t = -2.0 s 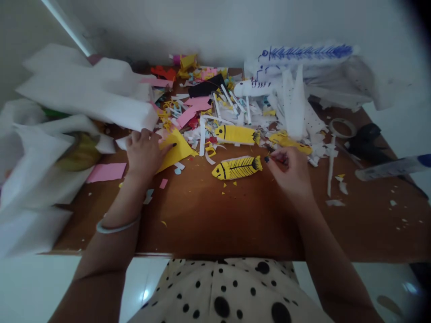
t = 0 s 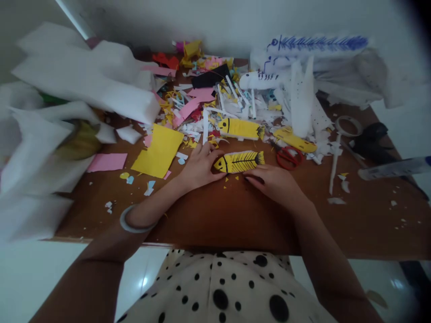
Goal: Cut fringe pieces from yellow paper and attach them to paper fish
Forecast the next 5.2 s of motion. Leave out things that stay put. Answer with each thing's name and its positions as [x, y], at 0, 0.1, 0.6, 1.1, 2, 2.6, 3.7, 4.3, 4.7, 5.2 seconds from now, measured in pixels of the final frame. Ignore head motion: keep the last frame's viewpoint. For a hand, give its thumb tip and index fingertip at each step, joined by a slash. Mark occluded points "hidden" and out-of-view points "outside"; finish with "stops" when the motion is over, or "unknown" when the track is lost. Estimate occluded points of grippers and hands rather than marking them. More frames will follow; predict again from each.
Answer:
yellow paper fish with black bone pattern: [239, 162] [239, 162] [232, 157] stops
left hand: [223, 172]/[223, 154] [223, 172]/[224, 154] [216, 167]/[216, 150] [217, 168]/[217, 151] [223, 176]/[230, 171] [226, 176]/[227, 174] [221, 177]/[226, 177] [221, 177]/[225, 176] [221, 176]/[224, 171] [218, 170]/[216, 150]
right hand: [248, 178]/[244, 176] [248, 178]/[243, 176] [240, 176]/[238, 177] [241, 176]/[240, 177] [235, 180]/[233, 180] [232, 181]/[228, 179] [233, 180]/[232, 180] [235, 178]/[232, 178] [239, 176]/[236, 175] [252, 165]/[250, 164]

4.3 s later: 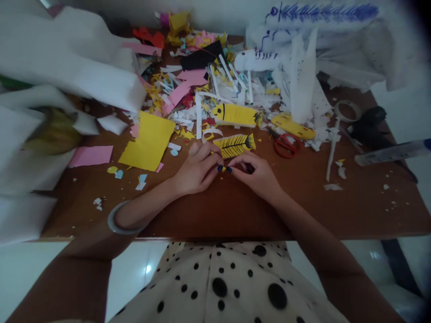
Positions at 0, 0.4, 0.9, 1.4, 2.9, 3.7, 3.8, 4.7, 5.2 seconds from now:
yellow paper fish with black bone pattern: [231, 146] [231, 146] [229, 147] [231, 145] [232, 146] [232, 146] [232, 146] [233, 155] [236, 159]
left hand: [217, 168]/[221, 167] [217, 167]/[220, 161] [214, 160]/[211, 139] [227, 179]/[230, 164] [223, 168]/[226, 165] [224, 167]/[224, 168] [223, 166]/[224, 167] [220, 166]/[221, 145] [221, 171]/[224, 149]
right hand: [232, 169]/[229, 168] [236, 166]/[233, 165] [250, 154]/[248, 153] [243, 158]/[238, 154] [236, 166]/[233, 165] [233, 166]/[230, 165] [233, 166]/[231, 165] [249, 154]/[247, 152] [246, 153]/[245, 153]

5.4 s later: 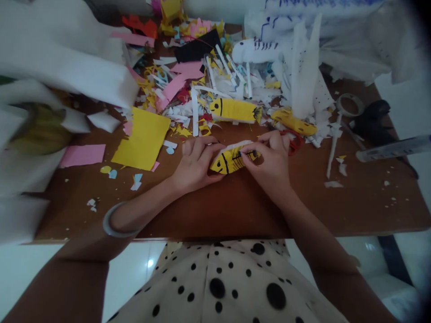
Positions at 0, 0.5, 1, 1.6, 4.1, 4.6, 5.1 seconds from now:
yellow paper fish with black bone pattern: [234, 158] [234, 157] [234, 158] [234, 160] [225, 140] stops
red-handled scissors: [292, 143] [292, 143] [292, 143] [292, 143] [281, 139] [296, 131] [298, 130]
left hand: [220, 170]/[223, 147] [220, 170]/[223, 148] [221, 171]/[223, 152] [222, 172]/[223, 154] [126, 102]/[119, 100] unknown
right hand: [246, 152]/[244, 152] [246, 153]/[243, 154] [243, 153]/[242, 152] [237, 154]/[237, 154] [288, 146]/[286, 140] [292, 141]/[293, 135] [292, 138]/[295, 133]

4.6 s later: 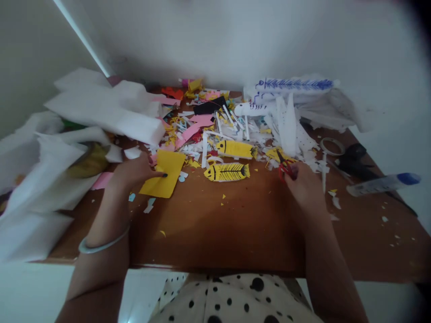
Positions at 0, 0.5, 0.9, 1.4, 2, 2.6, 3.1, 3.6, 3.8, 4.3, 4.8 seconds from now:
yellow paper sheet: [165, 171] [166, 172] [167, 172] [187, 174] [223, 177] [227, 184] [229, 183] [222, 172] [211, 157] [214, 163] [217, 166]
red-handled scissors: [286, 167] [286, 166] [287, 166] [286, 167] [267, 180] [255, 186] [270, 184] [273, 175] [264, 184] [243, 202] [244, 201]
right hand: [287, 175]/[287, 169] [285, 172]/[288, 168] [286, 173]/[288, 168] [280, 173]/[283, 166] [248, 184]/[257, 177] [251, 190]/[252, 184] [251, 184]/[257, 177] [260, 176]/[260, 172] [256, 183]/[252, 185] [234, 204]/[235, 205] [234, 204]/[234, 205]

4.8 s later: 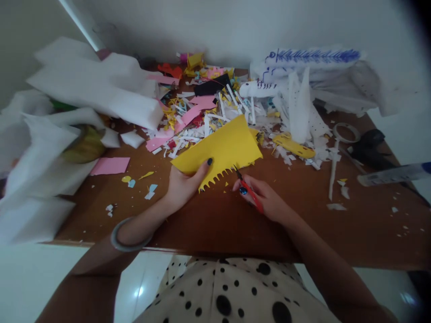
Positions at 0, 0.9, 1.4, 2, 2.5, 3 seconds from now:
yellow paper sheet: [220, 152] [221, 156] [209, 180] [211, 182] [212, 182] [214, 180]
red-handled scissors: [248, 189] [251, 186] [248, 198] [250, 198] [250, 195] [246, 189]
left hand: [209, 161]/[205, 150] [202, 150]/[202, 142] [217, 175]/[217, 172] [216, 178]/[218, 174] [220, 176]/[217, 172] [221, 172]/[220, 169]
right hand: [237, 191]/[236, 192] [245, 185]/[246, 191] [243, 200]/[244, 204] [241, 201]/[241, 206] [241, 198]/[239, 203] [240, 190]/[236, 198]

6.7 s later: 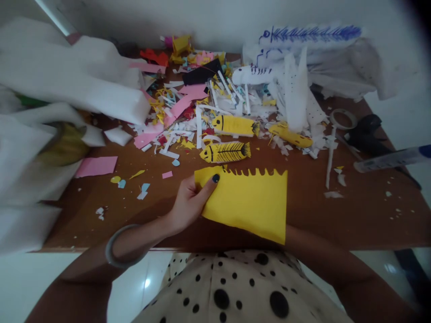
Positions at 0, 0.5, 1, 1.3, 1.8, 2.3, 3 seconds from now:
yellow paper sheet: [245, 201] [245, 204] [240, 227] [231, 227] [211, 183] [209, 180] [199, 175]
red-handled scissors: hidden hidden hidden [244, 181] [257, 171] [251, 173] [241, 196]
left hand: [218, 179]/[223, 181] [219, 180]/[223, 181] [223, 191]/[226, 191] [225, 199]/[220, 197] [218, 168]/[217, 158] [215, 168]/[211, 163] [203, 162]/[201, 156]

